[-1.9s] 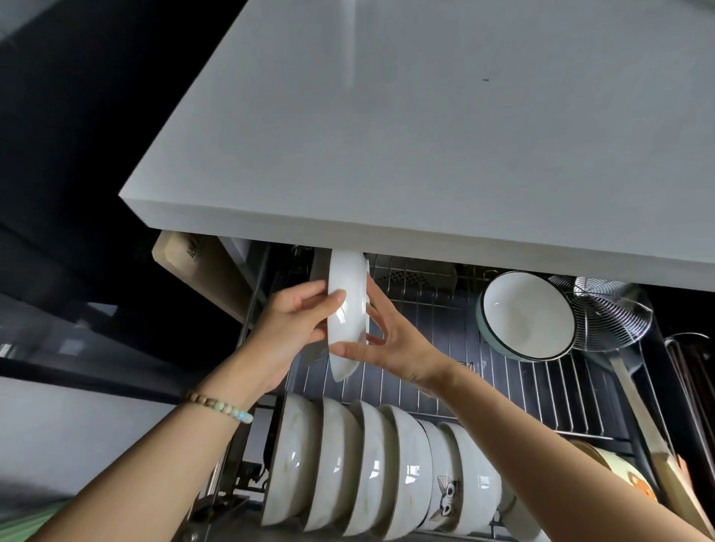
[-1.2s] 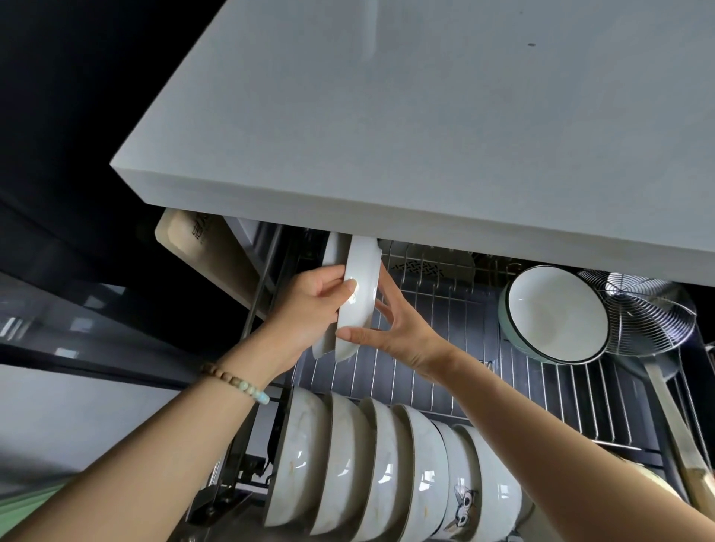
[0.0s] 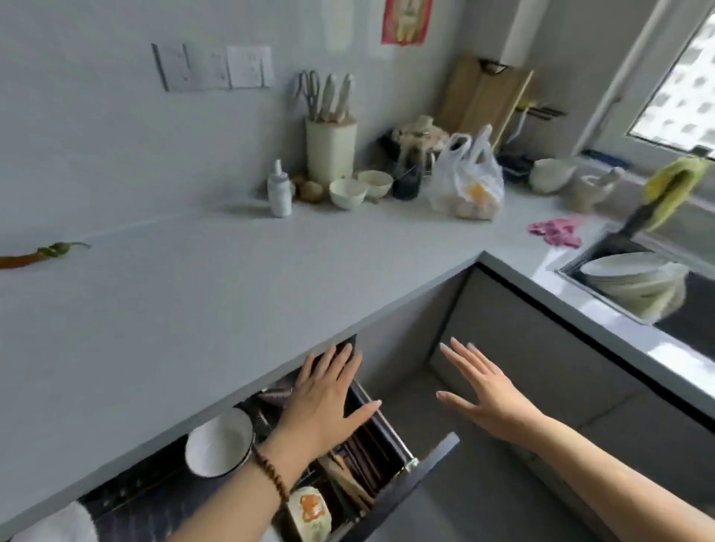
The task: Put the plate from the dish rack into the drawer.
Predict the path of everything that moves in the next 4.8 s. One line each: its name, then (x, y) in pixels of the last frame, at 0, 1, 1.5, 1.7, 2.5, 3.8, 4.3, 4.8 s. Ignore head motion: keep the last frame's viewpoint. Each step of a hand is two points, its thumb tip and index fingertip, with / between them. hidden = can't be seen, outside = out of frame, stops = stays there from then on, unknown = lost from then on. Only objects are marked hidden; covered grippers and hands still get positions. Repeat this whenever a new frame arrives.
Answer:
white ceramic plate: (622, 265) (622, 265) (624, 263) (624, 263) (638, 251) (307, 410) outside outside
left hand: (380, 395)/(361, 341) (653, 268)/(635, 258) (650, 273)/(642, 280) (650, 272)/(645, 280) (660, 227)/(653, 237) (314, 424)/(315, 404) outside outside
right hand: (438, 392)/(439, 339) (671, 287)/(678, 267) (656, 286)/(663, 265) (655, 287)/(664, 264) (644, 254)/(664, 238) (314, 507)/(321, 367) outside outside

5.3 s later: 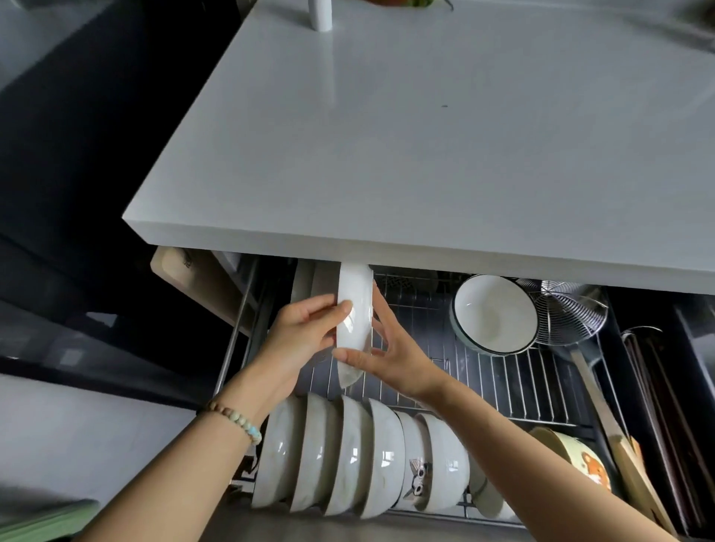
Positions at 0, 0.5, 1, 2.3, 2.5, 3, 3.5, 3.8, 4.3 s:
left hand: (351, 306)/(354, 298) (341, 299)/(344, 290) (337, 306)/(343, 287) unknown
right hand: (342, 358)/(360, 283) (328, 344)/(351, 282) (331, 341)/(355, 280) unknown

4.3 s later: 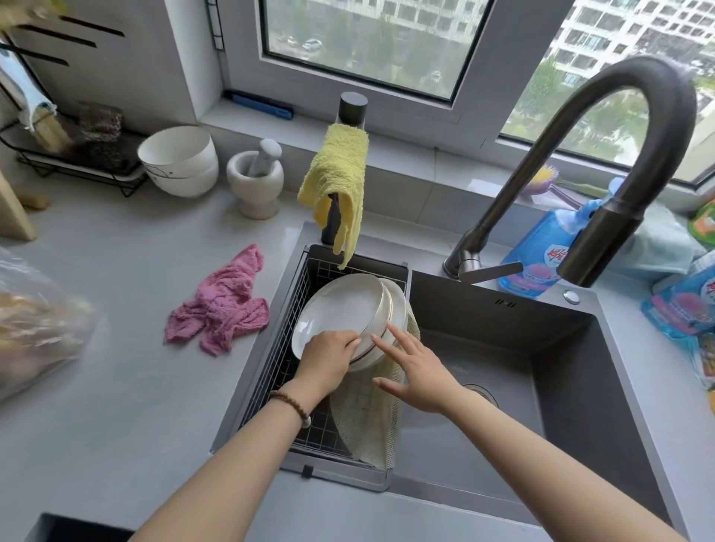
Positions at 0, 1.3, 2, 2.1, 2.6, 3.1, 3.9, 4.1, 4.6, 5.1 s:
white ceramic plate: (337, 316) outside hidden hidden hidden hidden hidden hidden hidden hidden

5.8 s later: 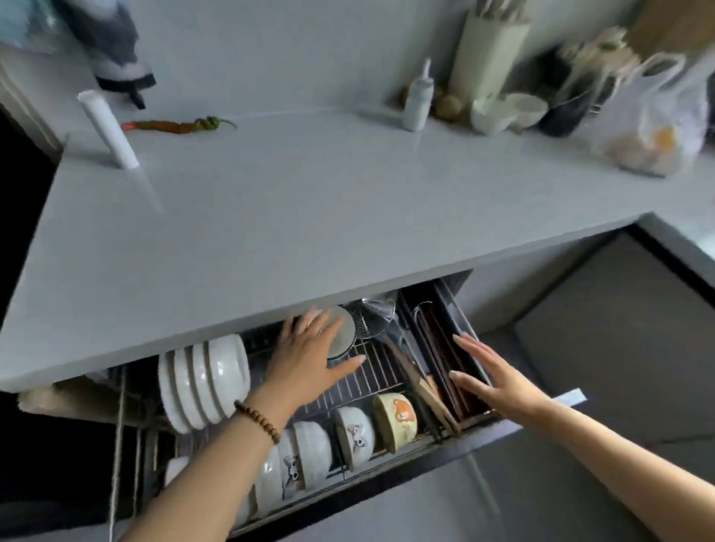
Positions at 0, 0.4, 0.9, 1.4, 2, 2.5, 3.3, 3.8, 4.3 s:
white ceramic plate: hidden outside outside outside outside outside outside (577, 337) (304, 424)
left hand: (368, 354)/(344, 308) outside/(685, 265) outside outside outside outside outside (584, 318)/(570, 300) (278, 418)/(283, 408)
right hand: (450, 374)/(449, 333) outside outside outside outside outside outside (594, 349)/(562, 319) (320, 428)/(325, 400)

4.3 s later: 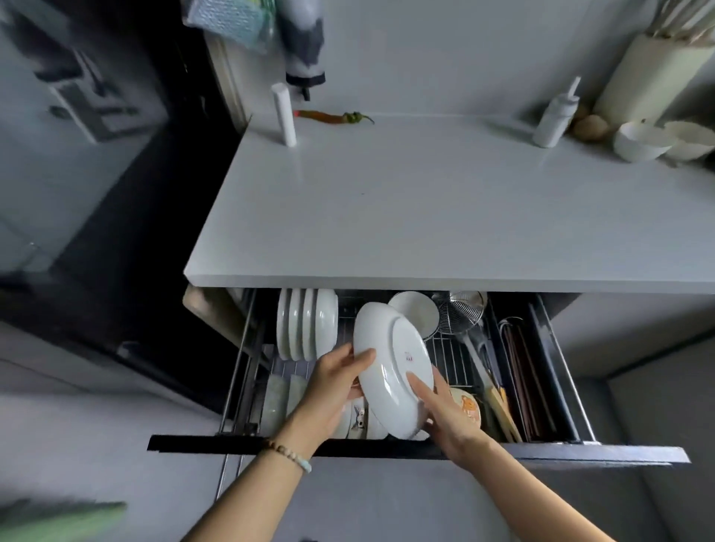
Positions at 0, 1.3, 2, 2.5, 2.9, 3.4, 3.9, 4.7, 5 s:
white ceramic plate: (392, 369) (341, 326) (335, 320) stops
left hand: (375, 354)/(378, 350) (336, 312)/(343, 311) (331, 311)/(341, 309) (333, 313)/(341, 307) (330, 315)/(330, 308) (411, 335)/(403, 306) outside outside outside
right hand: (402, 378)/(407, 362) (328, 351)/(347, 310) (324, 344)/(338, 305) (328, 344)/(338, 308) (332, 341)/(346, 312) (482, 355)/(502, 319) outside outside outside

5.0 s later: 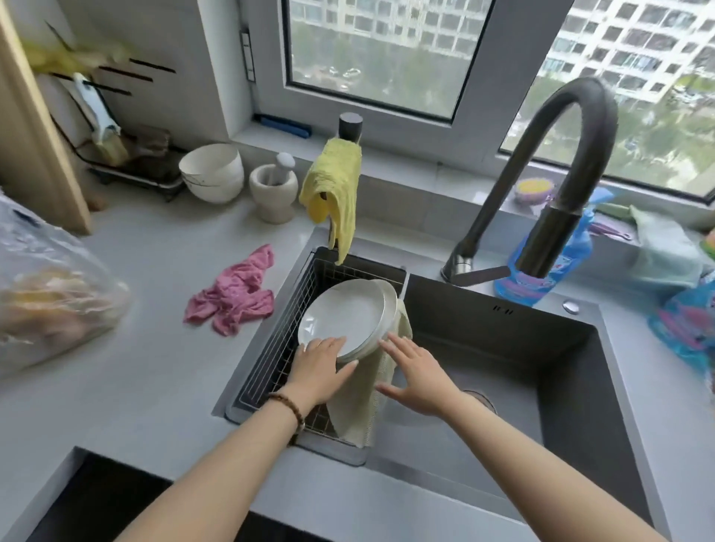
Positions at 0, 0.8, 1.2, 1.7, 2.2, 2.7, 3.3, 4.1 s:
white ceramic plate: (341, 317) (340, 322) (335, 315) (277, 394) hidden hidden hidden hidden
left hand: (356, 359)/(344, 334) (348, 354)/(353, 361) (334, 340)/(332, 345) (274, 413)/(274, 386) unknown
right hand: (373, 383)/(378, 336) (376, 376)/(373, 332) (367, 370)/(371, 324) (287, 481)/(306, 382) unknown

